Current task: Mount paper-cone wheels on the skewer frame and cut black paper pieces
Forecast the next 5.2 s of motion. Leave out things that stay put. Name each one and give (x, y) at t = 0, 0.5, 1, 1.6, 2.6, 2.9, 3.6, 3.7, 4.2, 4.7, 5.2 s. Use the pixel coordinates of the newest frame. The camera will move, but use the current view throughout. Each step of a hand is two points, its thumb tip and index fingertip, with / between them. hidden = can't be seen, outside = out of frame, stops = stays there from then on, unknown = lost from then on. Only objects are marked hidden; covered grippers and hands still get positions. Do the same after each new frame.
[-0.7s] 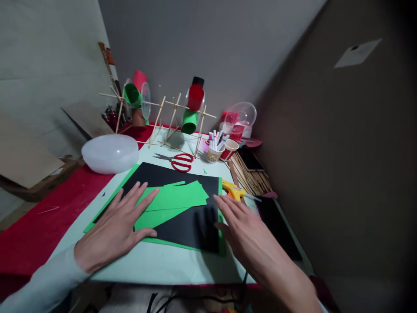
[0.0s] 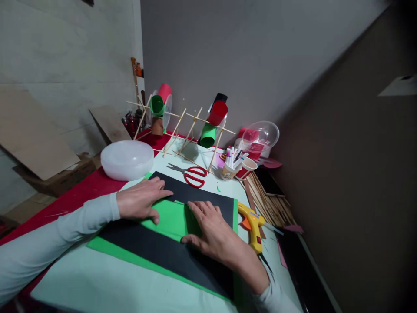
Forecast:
yellow hot glue gun: (252, 223) (252, 223) (252, 223) (252, 223) (252, 223) (252, 223) (260, 208) (266, 217) stops
stack of green paper strips: (171, 219) (171, 226) (177, 202) (179, 231) (176, 222) stops
left hand: (159, 217)/(172, 195) (157, 215)/(172, 199) (157, 198)/(164, 196) (168, 202)/(173, 201) (154, 197)/(161, 194) (152, 198)/(159, 191) (147, 198)/(157, 187) (149, 197)/(158, 186) (139, 188)/(139, 185) (142, 184)/(140, 179) (146, 186)/(146, 176)
right hand: (181, 241)/(186, 205) (191, 228)/(187, 221) (197, 216)/(189, 204) (194, 214)/(191, 203) (207, 198)/(200, 191) (218, 201)/(216, 197) (253, 209)/(250, 203) (241, 208)/(239, 206) (235, 214)/(234, 214) (234, 215)/(233, 206) (230, 214)/(228, 206)

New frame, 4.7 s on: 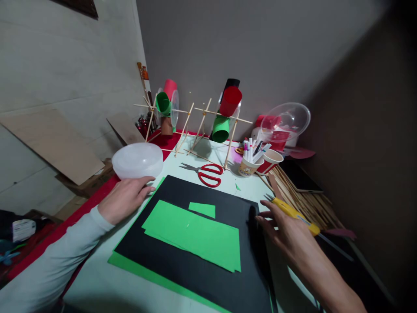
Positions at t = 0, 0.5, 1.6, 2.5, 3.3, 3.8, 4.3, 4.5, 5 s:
black paper sheet: (195, 237) (195, 236) (205, 225) (206, 225) (208, 225) (233, 207) (250, 207) (252, 194) (230, 211)
stack of green paper strips: (192, 235) (192, 235) (192, 235) (192, 235) (192, 235) (215, 237) (210, 239) (211, 239) (193, 240)
small green paper piece: (203, 210) (203, 210) (203, 210) (203, 210) (203, 210) (212, 210) (209, 213) (208, 214) hidden
left hand: (156, 187)/(155, 181) (160, 189)/(160, 178) (192, 252)/(208, 222) (189, 246)/(210, 221) (187, 245)/(210, 226) (187, 249)/(209, 230) (186, 248)/(208, 234) (188, 248)/(207, 232) (173, 199)/(184, 189)
right hand: (260, 218)/(257, 206) (255, 216)/(251, 206) (245, 211)/(240, 200) (243, 202)/(241, 198) (245, 198)/(248, 204) (271, 187)/(267, 185) (313, 177)/(305, 177) (334, 174)/(325, 174) (287, 178)/(279, 182)

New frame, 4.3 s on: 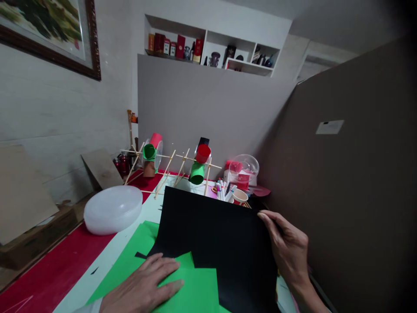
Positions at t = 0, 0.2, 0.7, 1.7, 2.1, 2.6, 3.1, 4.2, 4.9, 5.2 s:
black paper sheet: (218, 248) (220, 234) (201, 249) (177, 241) (178, 259) (185, 263) (180, 249) (189, 229) (182, 223) (183, 220)
stack of green paper strips: (186, 291) (187, 291) (184, 293) (175, 298) stops
left hand: outside/(185, 287) outside/(183, 286) (152, 248)/(162, 236) (159, 223)/(157, 209) (160, 232)/(157, 209) (169, 240)/(163, 216) (166, 245)/(162, 222) unknown
right hand: (261, 216)/(258, 215) (272, 213)/(269, 212) (246, 217)/(244, 221) (233, 224)/(225, 226) (237, 235)/(222, 228) (224, 235)/(221, 230) (221, 250)/(214, 244) (234, 225)/(229, 227) (230, 231)/(224, 233) (229, 248)/(219, 236)

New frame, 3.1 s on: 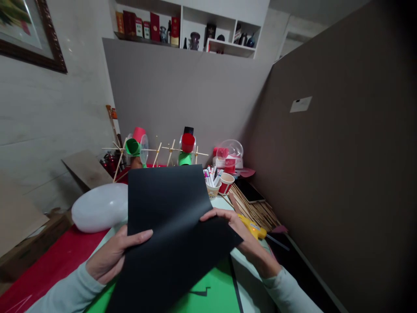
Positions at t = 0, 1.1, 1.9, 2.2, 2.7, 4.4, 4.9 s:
black paper sheet: (171, 230) (178, 213) (170, 207) (169, 205) (174, 201) (172, 219) (174, 216)
right hand: (207, 226)/(201, 222) (218, 203)/(216, 206) (214, 208)/(210, 211) (212, 222)/(204, 214) (205, 223)/(207, 237) (214, 229)/(215, 212) (216, 220)/(229, 193)

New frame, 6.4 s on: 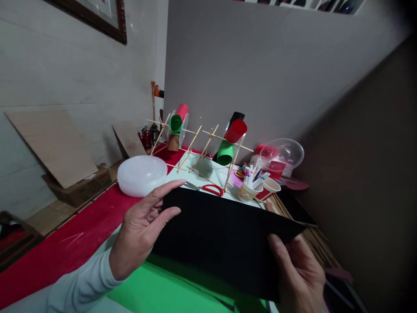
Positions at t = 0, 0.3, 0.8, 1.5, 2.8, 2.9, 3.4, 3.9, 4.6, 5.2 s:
black paper sheet: (222, 243) (220, 240) (234, 237) (243, 243) (237, 250) (232, 240) (221, 217) (216, 205) (212, 197) (218, 228)
left hand: (178, 207)/(178, 180) (177, 202)/(182, 189) (200, 203)/(201, 201) (234, 206)/(222, 213) (225, 224)/(211, 224) (221, 217)/(209, 219) (211, 202)/(205, 208) (203, 191)/(199, 190) (198, 185)/(197, 182) (206, 203)/(201, 211)
right hand: (269, 235)/(266, 227) (270, 233)/(264, 232) (287, 231)/(280, 236) (352, 193)/(305, 181) (293, 214)/(272, 206) (284, 214)/(268, 216) (257, 215)/(254, 222) (243, 219)/(243, 224) (241, 220)/(236, 233) (254, 218)/(237, 216)

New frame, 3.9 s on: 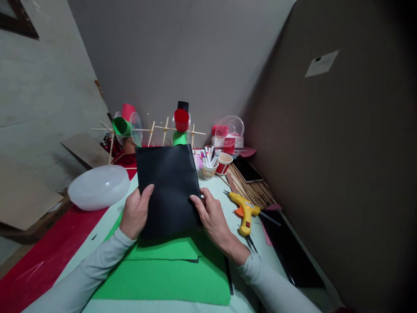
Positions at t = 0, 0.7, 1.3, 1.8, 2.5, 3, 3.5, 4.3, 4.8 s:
black paper sheet: (169, 191) (164, 186) (173, 209) (180, 223) (178, 230) (175, 233) (183, 229) (177, 210) (183, 203)
left hand: (153, 183)/(156, 184) (148, 180)/(153, 177) (157, 193)/(159, 201) (166, 205)/(167, 214) (152, 198)/(155, 190) (156, 204)/(155, 190) (161, 210)/(159, 199) (152, 197)/(149, 185) (162, 207)/(168, 199)
right hand: (192, 195)/(196, 198) (188, 196)/(190, 207) (198, 191)/(190, 194) (212, 187)/(210, 178) (213, 190)/(207, 197) (207, 189)/(203, 197) (206, 189)/(203, 197) (189, 211)/(191, 206) (204, 206)/(204, 199)

